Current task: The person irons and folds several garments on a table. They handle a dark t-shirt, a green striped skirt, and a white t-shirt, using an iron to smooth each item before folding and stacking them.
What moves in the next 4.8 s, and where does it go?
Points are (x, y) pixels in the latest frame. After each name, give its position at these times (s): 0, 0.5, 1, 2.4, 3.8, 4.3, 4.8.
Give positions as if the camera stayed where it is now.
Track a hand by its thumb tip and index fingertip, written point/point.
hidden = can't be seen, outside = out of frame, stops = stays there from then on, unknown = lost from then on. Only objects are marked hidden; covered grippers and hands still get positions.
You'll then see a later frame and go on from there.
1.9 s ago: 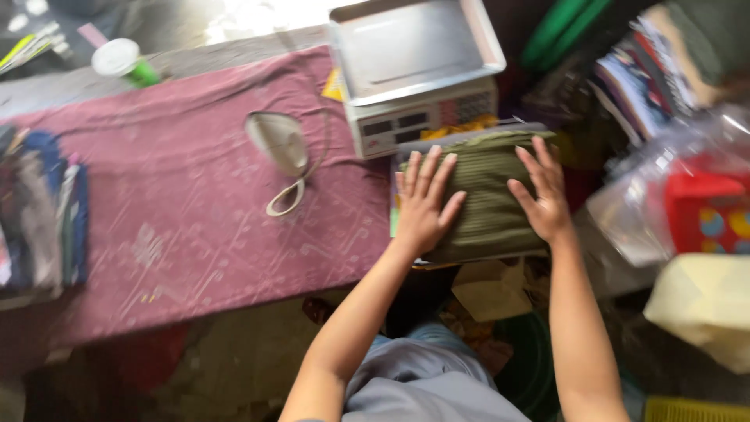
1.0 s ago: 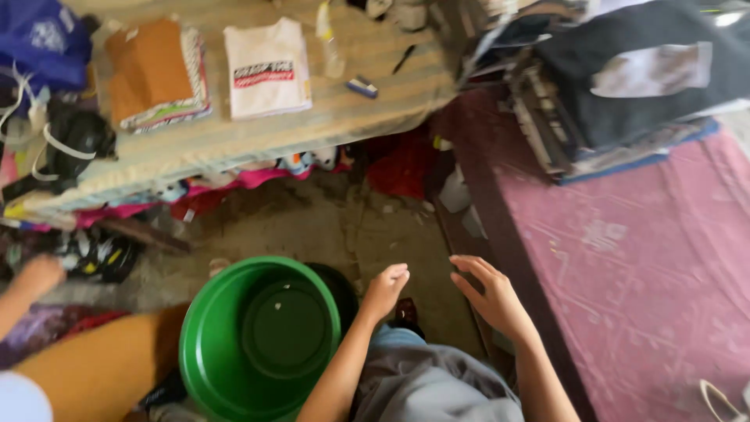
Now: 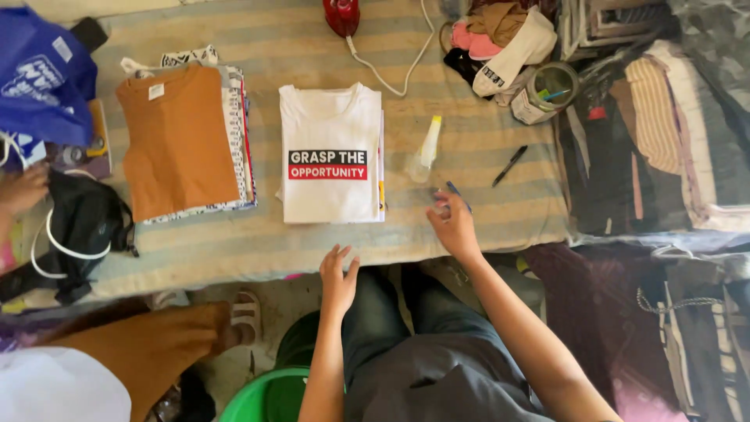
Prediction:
clear spray bottle with yellow nozzle: (424, 155) (439, 137) (469, 128) (451, 92) stops
stack of folded shirts with white slogan t-shirt on top: (332, 155) (332, 155) (332, 155) (363, 127) (362, 107) stops
blue stapler: (458, 198) (458, 198) (458, 198) hidden (417, 172) (450, 166) (450, 166)
left hand: (357, 261)/(348, 248) (318, 187)/(288, 163) (345, 158)/(339, 128) (332, 151)/(323, 133) (337, 160)/(331, 167) (345, 166)/(334, 161) (343, 170)/(332, 157)
right hand: (428, 212)/(438, 196) (420, 149)/(436, 153) (448, 137)/(469, 135) (408, 131)/(421, 114) (410, 182)/(436, 150) (411, 151)/(431, 140) (417, 141)/(432, 135)

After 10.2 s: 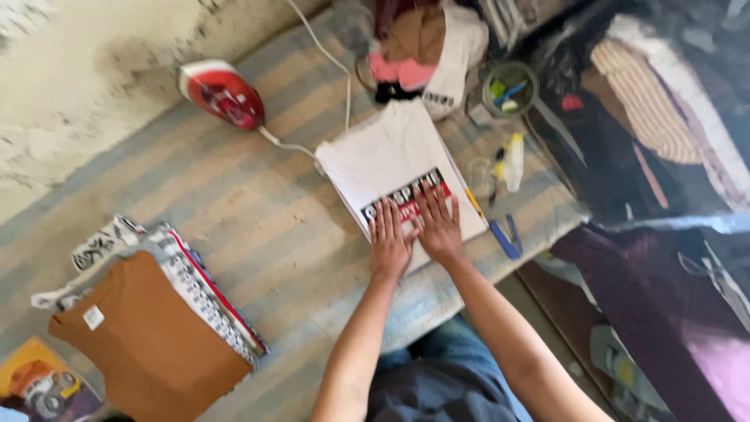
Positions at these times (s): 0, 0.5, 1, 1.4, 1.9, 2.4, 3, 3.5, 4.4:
folded brown t-shirt: (152, 340) (152, 340) (152, 340) (152, 340) (152, 340) (139, 311) (103, 380) outside (310, 281)
left hand: (418, 230)/(393, 204) (422, 230)/(397, 204) (421, 230)/(394, 204) (416, 242)/(394, 211) (198, 316)/(159, 316) (200, 345)/(186, 349) (176, 380)/(181, 360) outside/(259, 396) (325, 322)/(316, 316)
right hand: (413, 219)/(419, 191) (417, 220)/(423, 192) (415, 220)/(421, 191) (420, 219)/(428, 192) (333, 244)/(333, 223) (255, 310)/(270, 293) (250, 310)/(255, 299) (371, 344)/(373, 356) (400, 276)/(404, 270)

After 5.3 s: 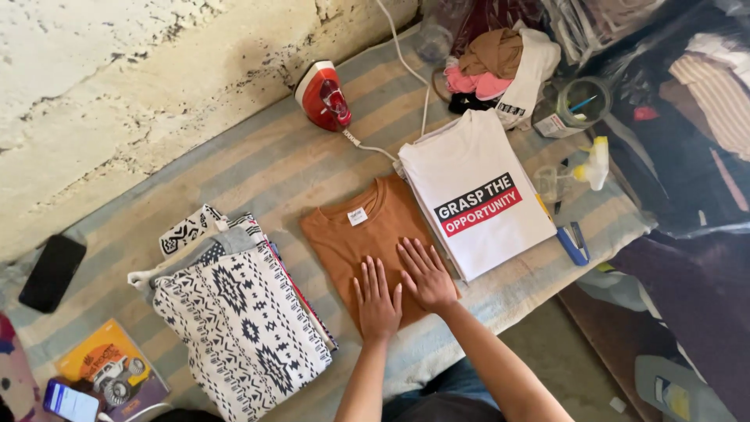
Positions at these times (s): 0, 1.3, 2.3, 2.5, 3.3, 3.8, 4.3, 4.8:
clear spray bottle with yellow nozzle: (570, 175) (566, 198) (476, 293) (457, 295) (446, 306) (482, 306) (497, 284) (579, 185)
folded brown t-shirt: (377, 252) (377, 252) (377, 252) (377, 252) (377, 252) (377, 252) (377, 252) (413, 277)
left hand: (399, 285)/(376, 261) (486, 255)/(478, 225) (379, 298)/(359, 281) (374, 299)/(359, 284) (352, 287)/(343, 264) (366, 293)/(354, 277) (367, 293)/(346, 284) (383, 299)/(352, 297)
right hand: (403, 273)/(402, 245) (531, 203)/(574, 176) (449, 263)/(451, 250) (433, 268)/(438, 257) (424, 288)/(427, 276) (452, 281)/(456, 267) (473, 262)/(476, 241) (565, 168)/(570, 166)

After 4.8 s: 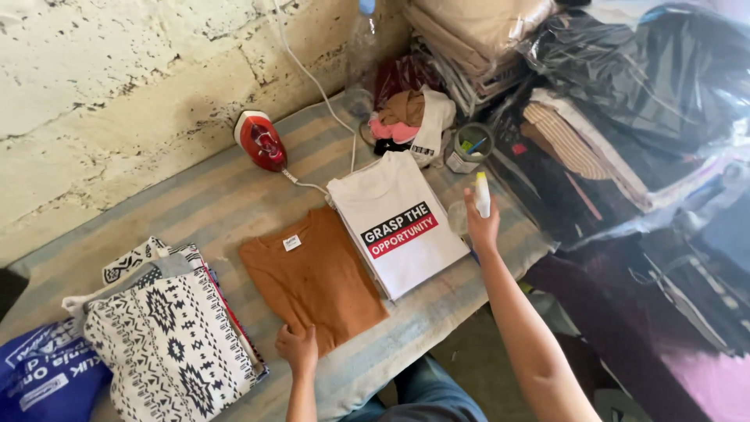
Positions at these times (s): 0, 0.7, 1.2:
clear spray bottle with yellow nozzle: (472, 207) (505, 192) (505, 192)
folded brown t-shirt: (312, 281) (325, 271) (325, 273)
left hand: (313, 321)/(282, 321) (325, 304)/(321, 303) (331, 308)/(326, 302)
right hand: (467, 195)/(473, 194) (462, 238)/(484, 231) (384, 280)/(396, 261)

